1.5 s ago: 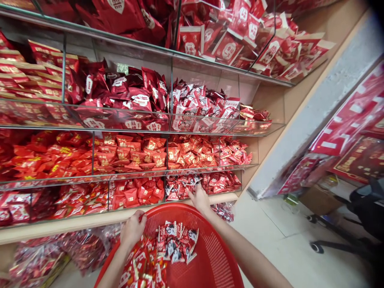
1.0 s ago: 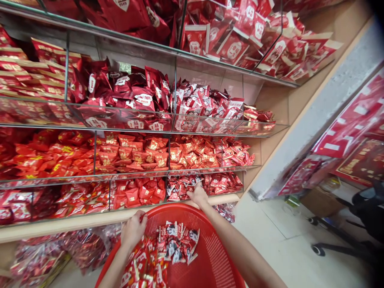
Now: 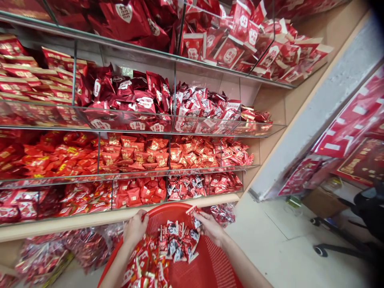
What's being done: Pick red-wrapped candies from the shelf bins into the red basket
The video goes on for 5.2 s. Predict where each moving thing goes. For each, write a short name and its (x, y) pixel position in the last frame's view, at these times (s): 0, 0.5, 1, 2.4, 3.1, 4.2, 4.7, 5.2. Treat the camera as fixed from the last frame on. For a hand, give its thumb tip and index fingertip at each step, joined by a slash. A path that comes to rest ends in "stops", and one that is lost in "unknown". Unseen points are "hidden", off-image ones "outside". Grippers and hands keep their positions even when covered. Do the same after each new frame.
red plastic basket: (173, 262) (172, 267) (173, 260) (169, 257) (169, 257) (172, 269) (173, 271) (174, 266)
red and white cartoon candy: (194, 215) (189, 229) hidden hidden hidden hidden hidden hidden
small red wrapped candy: hidden hidden (196, 193) (181, 228) (185, 246) (192, 260) (189, 240) hidden
left hand: (146, 214)/(147, 215) (147, 214)/(147, 215) (147, 214)/(147, 214) (174, 220)/(172, 225) (179, 241)/(180, 237) (140, 213)/(141, 214) (142, 220)/(142, 219) (143, 220)/(141, 219)
right hand: (194, 213)/(194, 218) (186, 226)/(190, 224) (196, 195)/(196, 199) (188, 228)/(189, 236) (192, 242)/(198, 254) (191, 251)/(198, 263) (187, 236)/(191, 237) (183, 213)/(184, 212)

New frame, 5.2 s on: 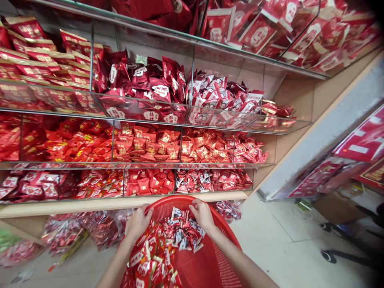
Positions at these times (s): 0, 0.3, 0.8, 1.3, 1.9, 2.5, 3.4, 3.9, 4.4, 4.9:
red candy with white print: hidden hidden hidden (194, 202) (201, 245) (198, 229) (197, 221) hidden hidden hidden
left hand: (152, 208)/(150, 207) (152, 207)/(151, 206) (150, 208)/(148, 204) (161, 230)/(162, 233) (194, 227)/(191, 231) (189, 215)/(189, 220) (146, 204)/(147, 203) (150, 209)/(149, 207) stops
right hand: (191, 205)/(191, 205) (191, 189)/(192, 191) (184, 189)/(186, 193) (198, 199)/(201, 202) (205, 241)/(208, 245) (205, 226)/(209, 235) (197, 215)/(202, 214) (197, 225)/(197, 210) (193, 260)/(192, 238) (191, 246)/(191, 232)

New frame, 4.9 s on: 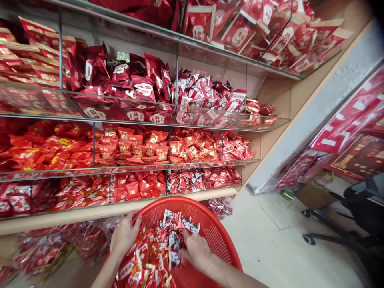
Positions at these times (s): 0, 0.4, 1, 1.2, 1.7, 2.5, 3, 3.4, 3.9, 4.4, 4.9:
red plastic basket: (174, 256) (173, 244) (175, 236) (176, 237) (175, 239) (175, 242) (179, 249) (176, 260) (173, 264) (173, 257) (174, 256)
red and white cartoon candy: hidden hidden hidden hidden hidden (198, 177) (199, 181) (200, 185) (187, 231) hidden hidden
left hand: (139, 215)/(139, 213) (137, 216)/(138, 213) (137, 217)/(138, 213) (137, 218)/(138, 213) (138, 217)/(138, 212) (137, 218)/(138, 212) (138, 215)/(139, 212) (142, 213)/(141, 212) (143, 215)/(142, 214) (128, 211)/(129, 210) (140, 215)/(140, 212)
right hand: (184, 248)/(184, 234) (195, 179)/(197, 169) (191, 180)/(195, 170) (193, 178)/(195, 174) (192, 178)/(194, 170) (197, 182)/(199, 174) (198, 186)/(200, 178) (198, 190)/(200, 181) (187, 240)/(184, 221) (183, 261)/(170, 240) (168, 260)/(172, 243)

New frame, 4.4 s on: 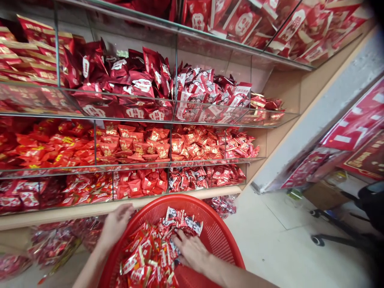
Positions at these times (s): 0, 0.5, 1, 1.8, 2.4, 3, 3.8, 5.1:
red plastic basket: (174, 255) (176, 256) (177, 246) (179, 245) (178, 258) (179, 236) (176, 252) (176, 252)
red candy with pale edges: hidden hidden hidden hidden hidden hidden (188, 206) (175, 227)
left hand: (130, 209)/(131, 208) (142, 213)/(142, 210) (140, 215)/(140, 209) (140, 215)/(140, 210) (143, 215)/(142, 210) (141, 214)/(141, 208) (177, 206)/(178, 198) (159, 215)/(159, 217)
right hand: (184, 259)/(172, 238) (169, 258)/(173, 241) (174, 260)/(171, 237) (204, 171)/(201, 172) (188, 230)/(193, 237) (193, 184)/(195, 184) (198, 205)/(197, 210) (183, 219)/(187, 227)

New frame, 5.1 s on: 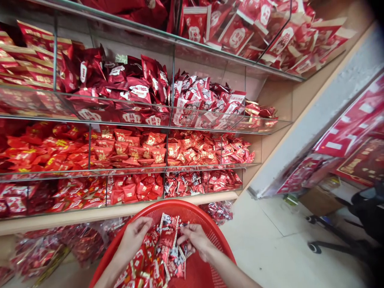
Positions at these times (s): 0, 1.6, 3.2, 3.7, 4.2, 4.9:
red plastic basket: (165, 260) (165, 260) hidden hidden hidden (165, 282)
left hand: (154, 222)/(154, 223) (195, 250)/(199, 220) (207, 261)/(208, 258) (185, 179)/(185, 171) (191, 186)/(198, 177) (202, 240)/(198, 246)
right hand: (179, 226)/(182, 234) (201, 237)/(203, 254) unknown

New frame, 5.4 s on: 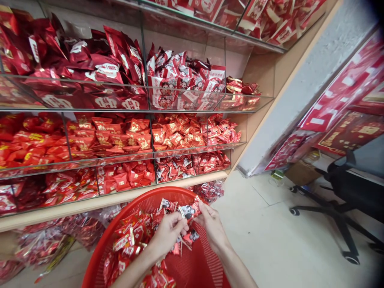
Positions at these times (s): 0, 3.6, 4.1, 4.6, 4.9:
red plastic basket: (157, 250) hidden (164, 223) (165, 240) (163, 242)
red candy with pale edges: hidden (184, 165) (189, 195) hidden hidden
left hand: (190, 218)/(187, 229) (184, 163)/(186, 164) (189, 186)/(190, 189) (148, 187)/(150, 188) (146, 189)/(146, 193)

